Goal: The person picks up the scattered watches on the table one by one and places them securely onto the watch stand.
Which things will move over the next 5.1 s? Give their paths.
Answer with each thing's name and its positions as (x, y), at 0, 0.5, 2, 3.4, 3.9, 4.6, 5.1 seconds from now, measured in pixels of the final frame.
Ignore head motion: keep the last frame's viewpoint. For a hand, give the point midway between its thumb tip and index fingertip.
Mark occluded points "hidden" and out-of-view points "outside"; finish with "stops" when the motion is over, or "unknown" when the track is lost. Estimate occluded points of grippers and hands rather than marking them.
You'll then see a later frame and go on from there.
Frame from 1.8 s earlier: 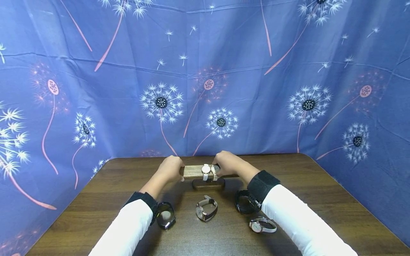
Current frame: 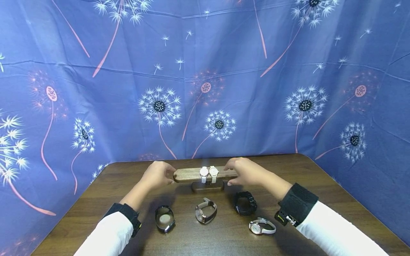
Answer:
dark watch with blue dial: (165, 219) (165, 219) (170, 216) (204, 185) (207, 182) (211, 181) (211, 185)
left hand: (176, 178) (169, 194) (167, 212) (198, 190) (206, 188) (214, 188) (216, 189)
right hand: (230, 179) (235, 194) (219, 200) (214, 189) (220, 183) (222, 179) (219, 181)

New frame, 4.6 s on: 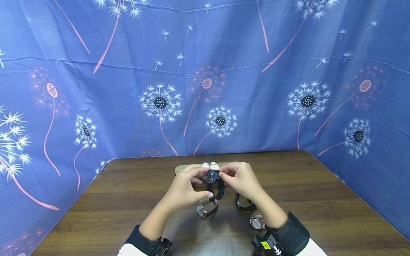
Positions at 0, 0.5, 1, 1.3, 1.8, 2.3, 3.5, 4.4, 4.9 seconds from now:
dark watch with blue dial: (211, 178) (211, 182) (212, 182) (210, 185) (204, 182) (181, 167) (164, 165) (173, 168) (176, 171)
left hand: (214, 184) (216, 186) (216, 185) (215, 189) (208, 185) (185, 169) (167, 166) (177, 171) (180, 174)
right hand: (223, 175) (220, 177) (218, 178) (217, 181) (220, 177) (239, 165) (241, 164) (239, 169) (239, 169)

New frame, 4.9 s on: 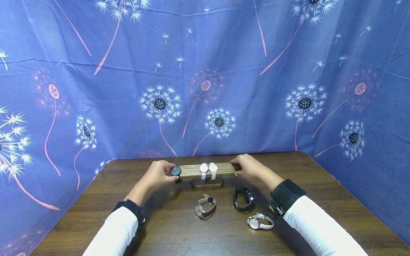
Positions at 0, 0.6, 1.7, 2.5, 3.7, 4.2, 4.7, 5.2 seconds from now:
dark watch with blue dial: (176, 171) (177, 171) (185, 171) (194, 170) stops
left hand: (179, 174) (182, 174) (190, 173) (198, 173) (197, 172) (191, 173) (187, 181) (186, 200)
right hand: (237, 169) (238, 169) (237, 169) (237, 170) (237, 169) (243, 176) (241, 189) (240, 199)

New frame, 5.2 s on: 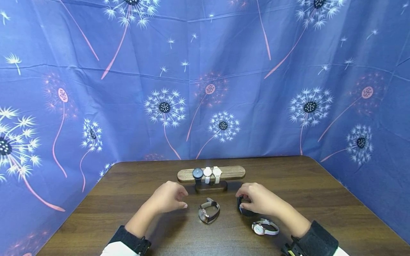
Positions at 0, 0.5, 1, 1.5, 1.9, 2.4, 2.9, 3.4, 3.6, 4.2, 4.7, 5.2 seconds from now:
white-dial watch with brown strap: (208, 211) (208, 211) (208, 211) (208, 211) (208, 211) (206, 213) (203, 214) (201, 188) (202, 180) (203, 166) (202, 167) (188, 166)
left hand: (190, 203) (186, 211) (195, 213) (201, 210) (204, 205) (205, 203) (203, 201) (205, 186) (207, 181) (208, 168) (207, 170) (193, 168)
right hand: (244, 203) (242, 208) (230, 212) (220, 213) (221, 215) (220, 217) (216, 216) (214, 197) (215, 189) (213, 177) (214, 178) (230, 169)

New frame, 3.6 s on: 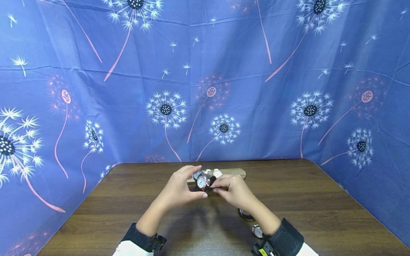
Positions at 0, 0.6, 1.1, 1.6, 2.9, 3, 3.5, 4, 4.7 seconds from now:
white-dial watch with brown strap: (203, 181) (204, 168) (204, 169) (189, 168) (173, 170) (174, 171) (177, 174) (180, 176) (182, 176)
left hand: (208, 182) (209, 170) (208, 171) (194, 170) (177, 173) (178, 173) (180, 177) (183, 179) (186, 178)
right hand: (216, 191) (214, 179) (215, 179) (231, 171) (246, 172) (245, 173) (243, 175) stops

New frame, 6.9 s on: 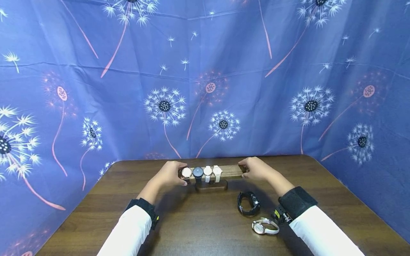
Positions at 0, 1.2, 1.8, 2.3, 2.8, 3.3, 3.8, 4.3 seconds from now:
chunky black sports watch: (249, 204) (249, 204) (249, 204) (255, 204) (255, 203) (257, 202) (261, 195) (254, 178)
left hand: (190, 176) (216, 194) (248, 208) (257, 214) (256, 213) (256, 212) (260, 207) (253, 193)
right hand: (245, 171) (260, 191) (262, 190) (264, 190) (266, 191) (268, 189) (273, 183) (264, 168)

